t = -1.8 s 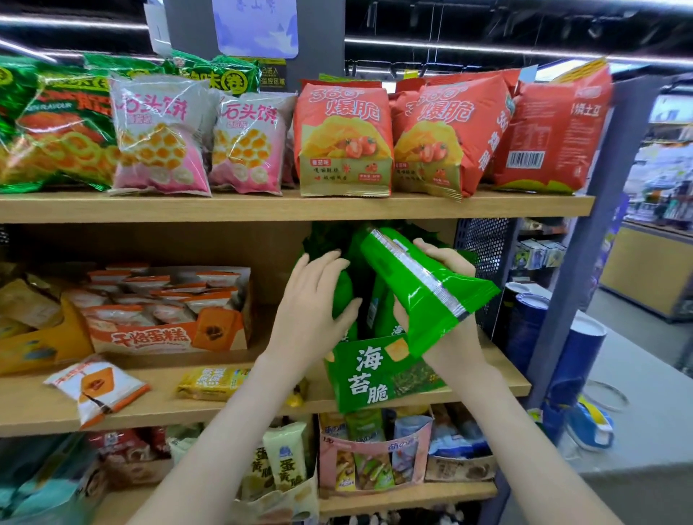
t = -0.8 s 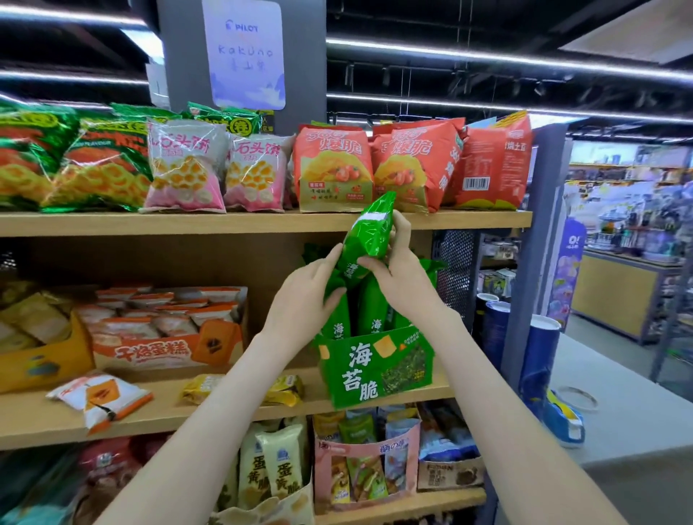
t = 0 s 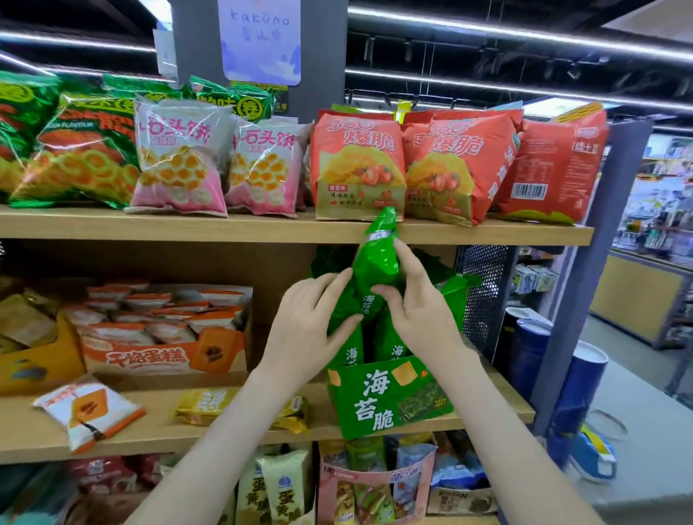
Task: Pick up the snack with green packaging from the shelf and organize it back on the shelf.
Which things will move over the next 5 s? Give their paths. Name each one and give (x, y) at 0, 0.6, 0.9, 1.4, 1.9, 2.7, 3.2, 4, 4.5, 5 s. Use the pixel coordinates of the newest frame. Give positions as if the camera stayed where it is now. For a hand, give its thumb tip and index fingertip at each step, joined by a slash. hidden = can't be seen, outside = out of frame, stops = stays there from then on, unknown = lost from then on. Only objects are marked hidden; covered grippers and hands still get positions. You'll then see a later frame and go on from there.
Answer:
green seaweed snack pack: (376, 265) (374, 280) (374, 283) (372, 288) hidden hidden hidden hidden hidden hidden
green seaweed snack display box: (392, 384) (392, 384) (392, 384) (392, 384) (389, 381) (366, 373) (360, 368) stops
left hand: (356, 311)/(344, 269) (353, 311)/(344, 281) (353, 312)/(345, 281) (356, 310)/(348, 276) (355, 304)/(347, 270) (412, 355)/(350, 275) (364, 323)/(322, 256) (357, 328)/(361, 288) (377, 341)/(353, 296) (382, 347)/(355, 296)
right hand: (378, 282)/(393, 235) (385, 297)/(388, 260) (389, 295)/(388, 262) (384, 300)/(373, 270) (411, 322)/(440, 272) (411, 333)/(405, 288) (382, 318)/(413, 291) (382, 308)/(408, 291) (387, 306)/(420, 280) (386, 319)/(406, 296)

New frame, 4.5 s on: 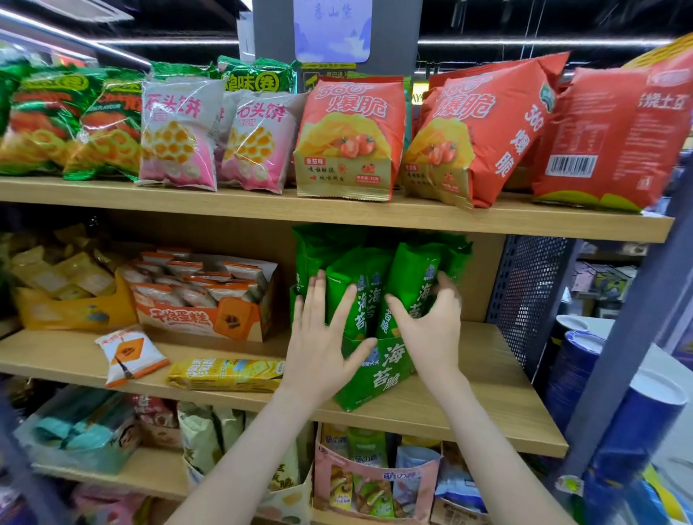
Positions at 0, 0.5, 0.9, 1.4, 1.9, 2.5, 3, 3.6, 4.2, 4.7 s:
green seaweed snack pack: (409, 290) (408, 287) (435, 286) (462, 335) outside outside outside (228, 502) outside outside
left hand: (370, 331)/(350, 281) (377, 338)/(353, 281) (380, 343)/(354, 281) (341, 377)/(352, 319) outside outside outside (241, 472)/(251, 475) outside/(305, 515) (277, 519)/(281, 471)
right hand: (387, 295)/(434, 270) (386, 309)/(416, 287) (418, 296)/(448, 284) (433, 347)/(491, 327) (362, 511)/(371, 468) outside (292, 520)/(321, 462) outside/(285, 510) outside/(298, 493) outside/(324, 475)

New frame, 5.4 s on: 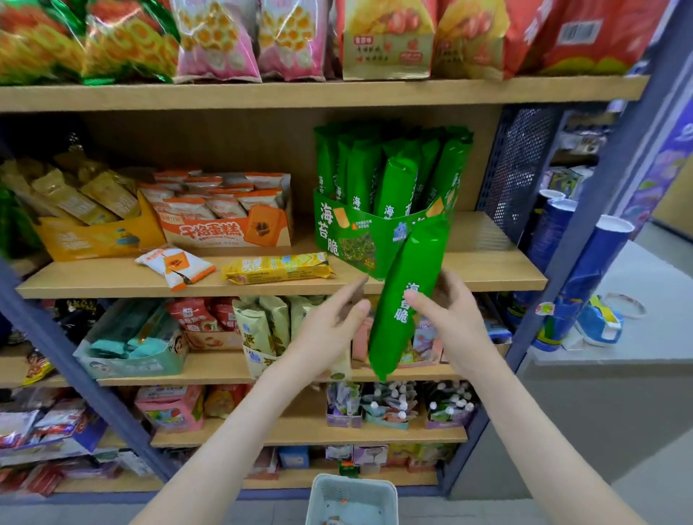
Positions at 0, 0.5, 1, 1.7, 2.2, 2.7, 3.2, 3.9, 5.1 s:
green seaweed snack pack: (408, 297) (512, 156) (501, 143) (464, 156) (431, 174) (425, 175) (412, 164) hidden hidden
left hand: (368, 302)/(373, 271) (412, 196)/(417, 161) (409, 199)/(385, 168) (394, 201)/(379, 167) (391, 200)/(380, 166) (391, 195)/(375, 166) (378, 193)/(362, 166) (375, 197)/(357, 167) (386, 195)/(369, 164)
right hand: (401, 293)/(415, 266) (488, 169)/(533, 148) (476, 157)/(517, 139) (442, 165)/(485, 142) (414, 191)/(440, 165) (413, 198)/(416, 147) (387, 181)/(397, 124) (378, 160)/(387, 136) (401, 153)/(420, 140)

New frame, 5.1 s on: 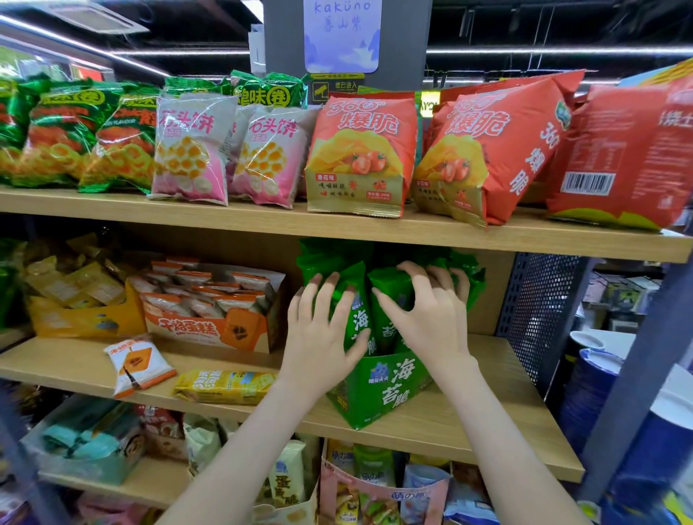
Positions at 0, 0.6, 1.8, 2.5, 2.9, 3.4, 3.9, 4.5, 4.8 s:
green seaweed snack pack: (392, 305) (391, 303) (393, 309) (386, 308) (389, 308) (403, 301) (399, 300) (404, 298) (410, 293)
left hand: (362, 325)/(345, 288) (372, 330)/(344, 271) (370, 344)/(347, 276) (365, 343)/(344, 280) (375, 356)/(351, 278) (365, 344)/(356, 275) (367, 340)/(348, 279) (363, 343)/(347, 282) (361, 339)/(343, 277)
right hand: (381, 282)/(407, 268) (381, 308)/(406, 266) (382, 319)/(407, 269) (366, 318)/(416, 261) (363, 313)/(422, 250) (386, 300)/(451, 251) (377, 308)/(450, 253) (382, 304)/(421, 295) (387, 294)/(429, 282)

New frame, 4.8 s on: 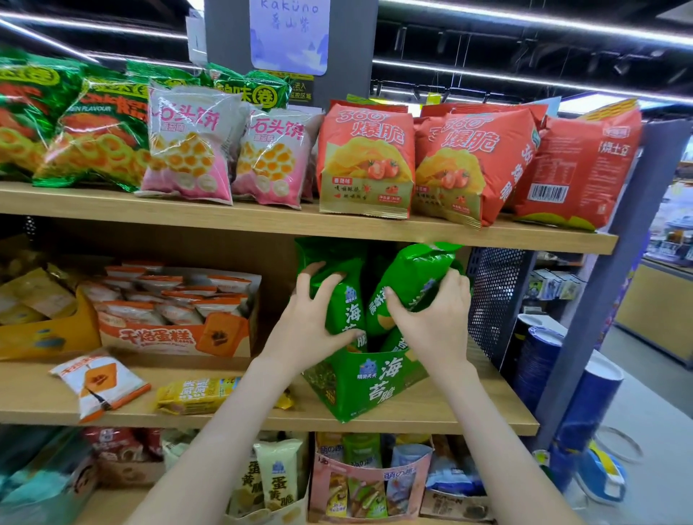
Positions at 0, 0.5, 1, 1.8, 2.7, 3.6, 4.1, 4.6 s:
green seaweed snack pack: (409, 287) (437, 308) (485, 349) outside outside outside outside outside
left hand: (361, 332)/(342, 275) (363, 335)/(340, 281) (371, 370)/(366, 294) outside outside outside outside outside
right hand: (389, 289)/(425, 277) (418, 316)/(448, 291) (437, 361)/(493, 327) outside outside outside outside outside

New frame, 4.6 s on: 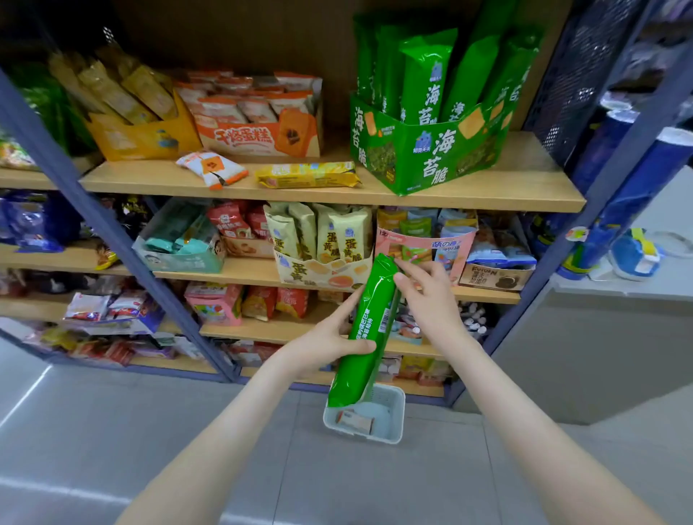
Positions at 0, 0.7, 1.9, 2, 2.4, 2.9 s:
green seaweed snack pack: (365, 333) (317, 425) (311, 347) (312, 349) (314, 345) (328, 323)
left hand: (379, 346)/(373, 284) (332, 397)/(312, 349) (291, 326)/(271, 328) (289, 329)/(273, 337) (320, 330)/(319, 338) (323, 320)/(333, 324)
right hand: (396, 273)/(395, 256) (330, 366)/(328, 361) (333, 383)/(336, 347) (339, 377)/(345, 342) (350, 362)/(360, 314) (366, 356)/(373, 312)

